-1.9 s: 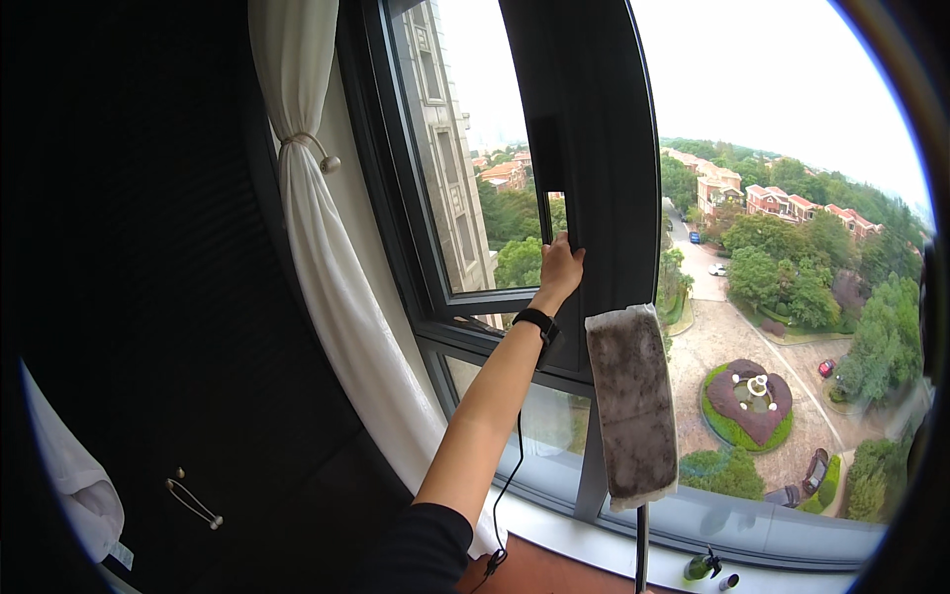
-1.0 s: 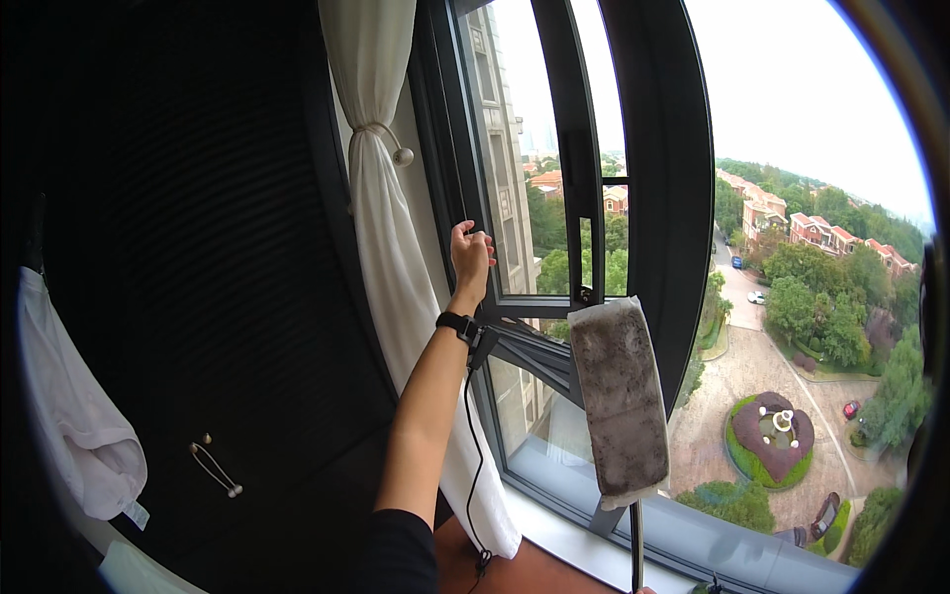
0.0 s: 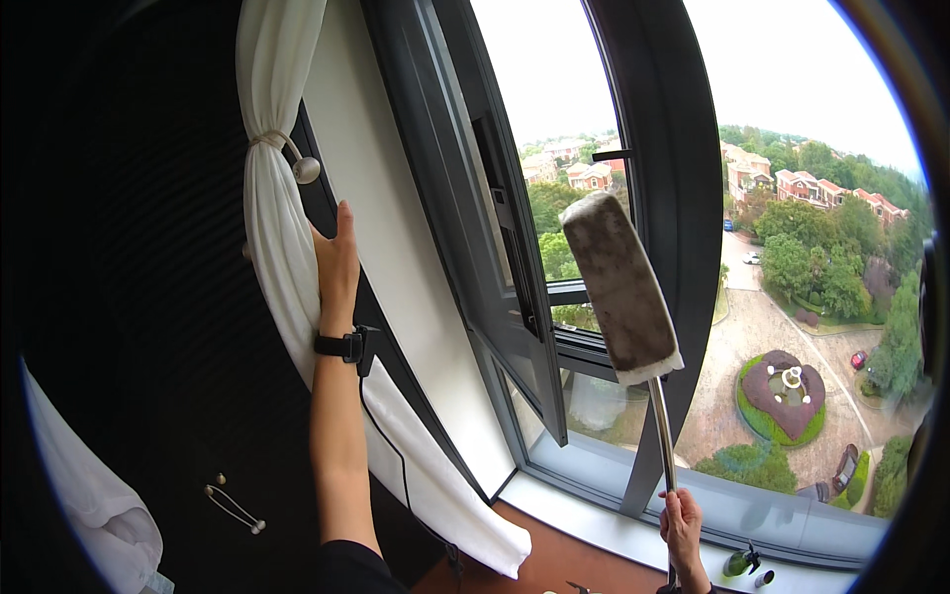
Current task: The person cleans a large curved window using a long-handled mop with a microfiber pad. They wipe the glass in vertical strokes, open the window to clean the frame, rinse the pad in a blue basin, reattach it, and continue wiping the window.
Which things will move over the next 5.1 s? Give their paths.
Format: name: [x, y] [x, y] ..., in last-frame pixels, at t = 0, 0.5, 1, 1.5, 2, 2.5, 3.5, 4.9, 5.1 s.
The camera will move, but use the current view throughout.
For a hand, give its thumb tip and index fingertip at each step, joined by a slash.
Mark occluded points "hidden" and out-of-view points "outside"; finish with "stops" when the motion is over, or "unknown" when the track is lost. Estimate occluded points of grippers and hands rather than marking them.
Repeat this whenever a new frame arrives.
long-handled flat mop with microfiber pad: [623, 297] [505, 282] [456, 300] [431, 291] [416, 217] [424, 221] [418, 254] outside outside
dark-framed hinged window screen: [478, 200] [459, 173] [390, 210] [357, 203] [355, 210] [376, 219] [374, 187] [375, 176] [369, 173]
white tied-back curtain: [287, 267] [282, 251] [278, 257] [292, 245] stops
left hand: [347, 201]/[289, 198] [343, 210]/[310, 196] [311, 215]/[284, 207] [367, 197]/[310, 189] [357, 200]/[304, 197] [363, 198]/[316, 194] [353, 199]/[315, 187] [366, 197]/[322, 187] [363, 199]/[318, 192]
right hand: [671, 494]/[661, 502] [592, 460]/[581, 453] [558, 451]/[546, 441] [546, 464]/[539, 447] [524, 425]/[519, 389] [527, 427]/[532, 392] [568, 468]/[566, 452] [471, 152]/[475, 132] [461, 120]/[466, 102]

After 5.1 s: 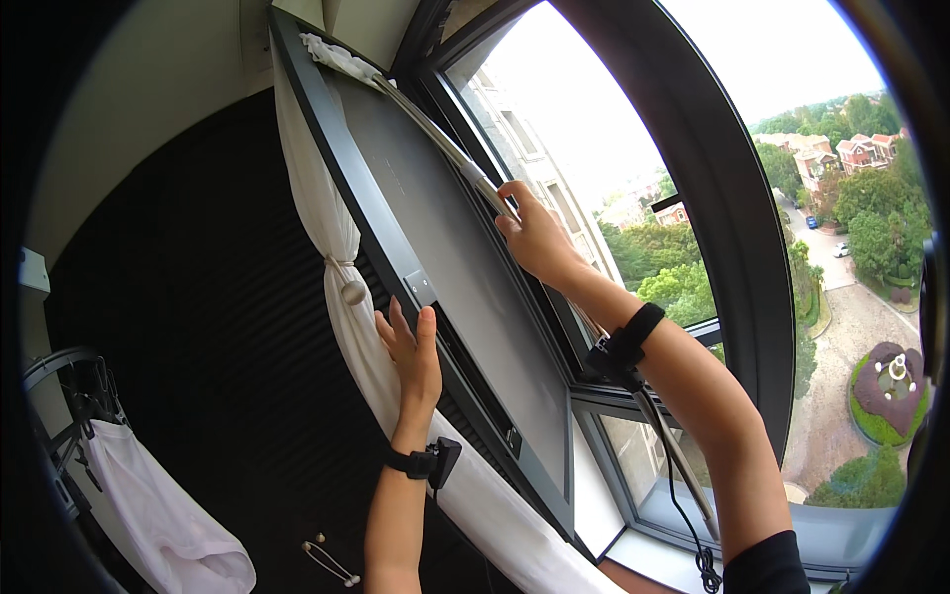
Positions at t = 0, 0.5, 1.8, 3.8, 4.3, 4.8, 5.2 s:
long-handled flat mop with microfiber pad: [353, 65] [345, 55] [371, 73] [452, 168] [463, 174] [453, 175] [451, 174]
dark-framed hinged window screen: [442, 267] [437, 265] [439, 266] [451, 283] stops
left hand: [422, 311]/[388, 301] [422, 314]/[386, 301] [419, 314]/[384, 304] [407, 320]/[372, 317] stops
right hand: [499, 218]/[502, 196] [468, 176]/[468, 155] [488, 195]/[487, 173] [573, 297]/[570, 268] [571, 342]/[567, 298] [577, 334]/[576, 306] [570, 329]/[571, 300]

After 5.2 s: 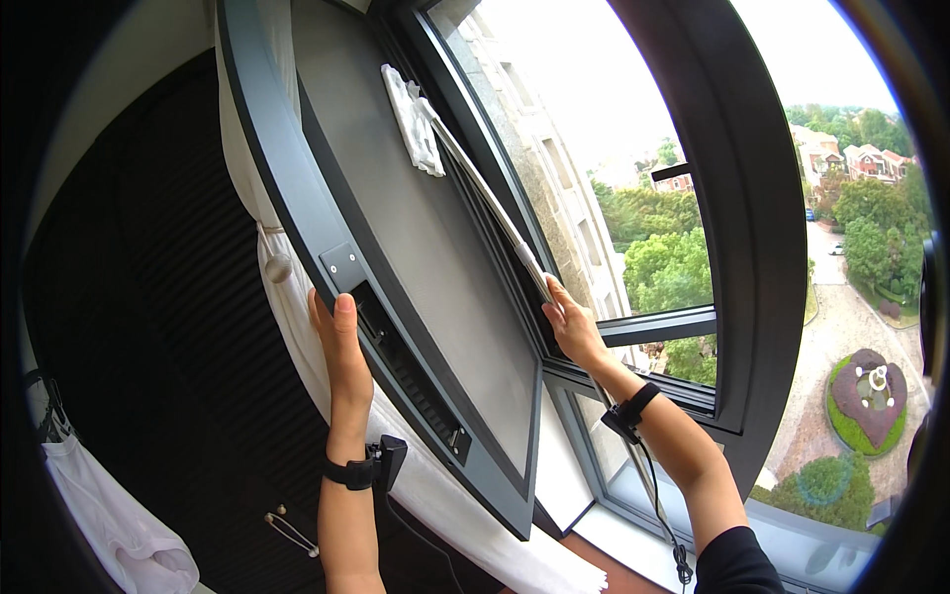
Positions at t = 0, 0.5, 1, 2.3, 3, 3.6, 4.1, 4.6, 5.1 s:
long-handled flat mop with microfiber pad: [419, 120] [428, 129] [462, 199] [528, 345] [511, 395] [490, 366] [482, 260] [445, 204] [407, 205]
dark-framed hinged window screen: [408, 249] [413, 249] [419, 263] [438, 312] [448, 307] [430, 299] [416, 304] [417, 307] [427, 314]
left hand: [341, 298]/[316, 287] [327, 298]/[337, 272] [332, 304]/[319, 280] [335, 293]/[318, 265] [332, 287]/[327, 261] [339, 288]/[335, 268] [353, 286]/[336, 265] stops
right hand: [545, 306]/[549, 272] [570, 306]/[571, 271] [600, 395]/[604, 359] [621, 531]/[630, 533] outside [606, 572]/[617, 574] [606, 473]/[615, 478] [589, 434]/[601, 440] [583, 472]/[598, 477]

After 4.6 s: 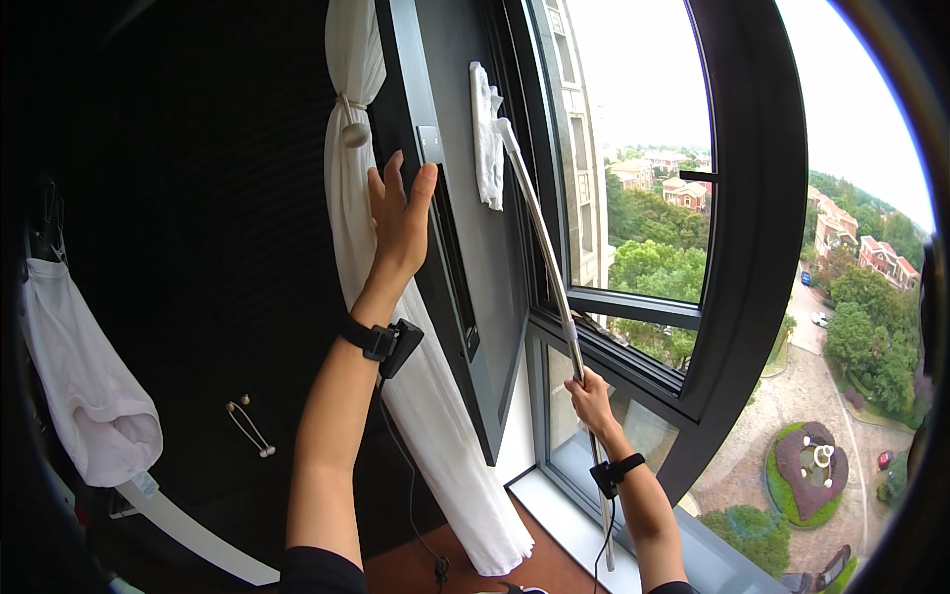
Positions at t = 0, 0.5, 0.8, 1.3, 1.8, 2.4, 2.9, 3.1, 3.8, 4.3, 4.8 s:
long-handled flat mop with microfiber pad: [493, 137] [462, 126] [460, 152] [481, 287] [497, 304] [519, 266] [517, 296] [508, 292] [465, 91] outside outside
dark-framed hinged window screen: [466, 208] [474, 216] [474, 215] [472, 198] [475, 200] [477, 199] [476, 199] [477, 196] [467, 181] [456, 160] [458, 154]
left hand: [427, 171]/[396, 155] [422, 169]/[398, 155] [420, 168]/[405, 154] [413, 167]/[401, 159] [414, 167]/[406, 166] [419, 164]/[417, 159] [417, 166]/[408, 158] [415, 166]/[408, 159] [421, 173]/[413, 157] [419, 177]/[395, 160] [423, 178]/[399, 157]
right hand: [566, 381]/[576, 390] [555, 413]/[568, 422] [554, 431]/[566, 438] [561, 505]/[570, 509] [560, 509]/[565, 515] [578, 449]/[581, 459] [575, 487]/[579, 500] [570, 497]/[576, 509] [574, 369]/[575, 383] [561, 249]/[565, 275] [544, 144]/[547, 178]

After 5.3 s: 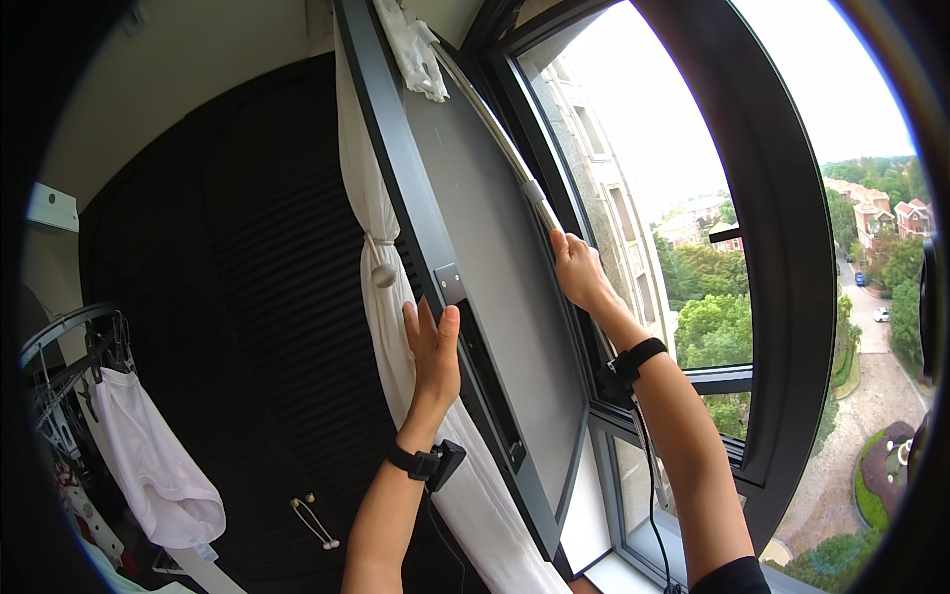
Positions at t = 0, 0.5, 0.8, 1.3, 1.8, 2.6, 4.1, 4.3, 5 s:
long-handled flat mop with microfiber pad: [417, 45] [456, 77] [478, 100] [483, 127] [439, 140] [503, 182] [518, 390] [531, 433] [567, 407]
dark-framed hinged window screen: [482, 275] [485, 281] [484, 283] [488, 283] [487, 290] [496, 289] [527, 317] stops
left hand: [448, 311]/[429, 293] [445, 313]/[427, 293] [442, 313]/[421, 296] [440, 312]/[414, 300] [439, 310]/[408, 302] [442, 308]/[416, 298] [433, 302]/[408, 283] [431, 300]/[402, 279] [423, 298]/[400, 283]
right hand: [554, 228]/[561, 256] [560, 228]/[563, 251] [569, 236]/[570, 260] [574, 308]/[579, 330] [563, 412]/[569, 426] [601, 383]/[603, 398] [618, 593]/outside outside [624, 578]/[634, 585]

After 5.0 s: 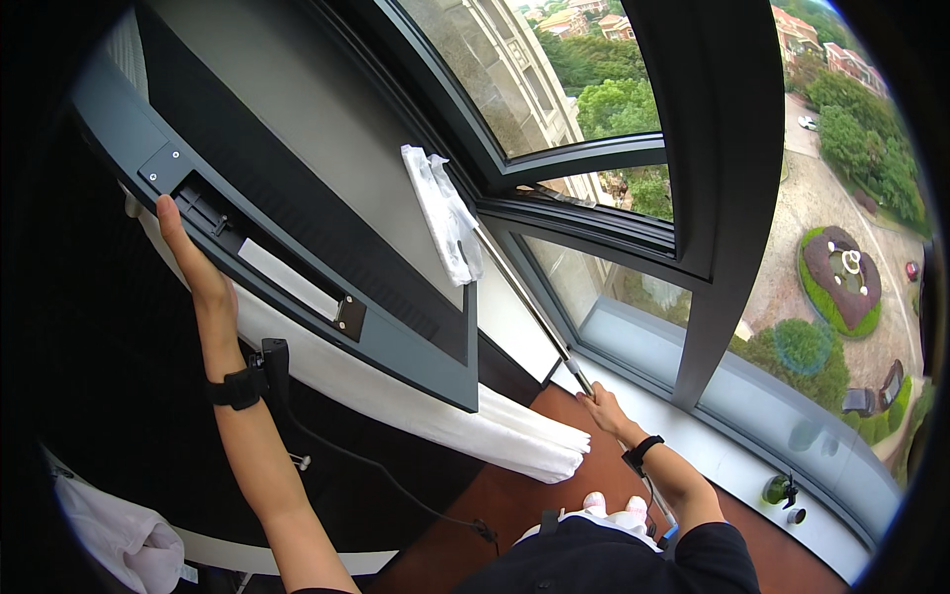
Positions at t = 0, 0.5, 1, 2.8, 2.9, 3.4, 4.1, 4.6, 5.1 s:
long-handled flat mop with microfiber pad: [450, 217] [452, 212] [468, 250] [673, 408] [671, 404] [648, 408] [649, 408] [656, 421] [676, 429]
dark-framed hinged window screen: [312, 148] [312, 182] [324, 184] outside outside outside outside [533, 121] [533, 121]
left hand: [159, 205]/[170, 192] [165, 191]/[159, 187] [163, 181]/[173, 162] outside outside outside [601, 34]/outside [623, 151]/[626, 103] [640, 419]/[635, 418]
right hand: [580, 395]/[594, 401] [609, 385]/[620, 411] [644, 413]/[657, 449] [694, 578]/[704, 568] [692, 572]/[703, 558] [691, 559]/[698, 550] [680, 568]/[682, 566] [662, 587]/[664, 593] outside

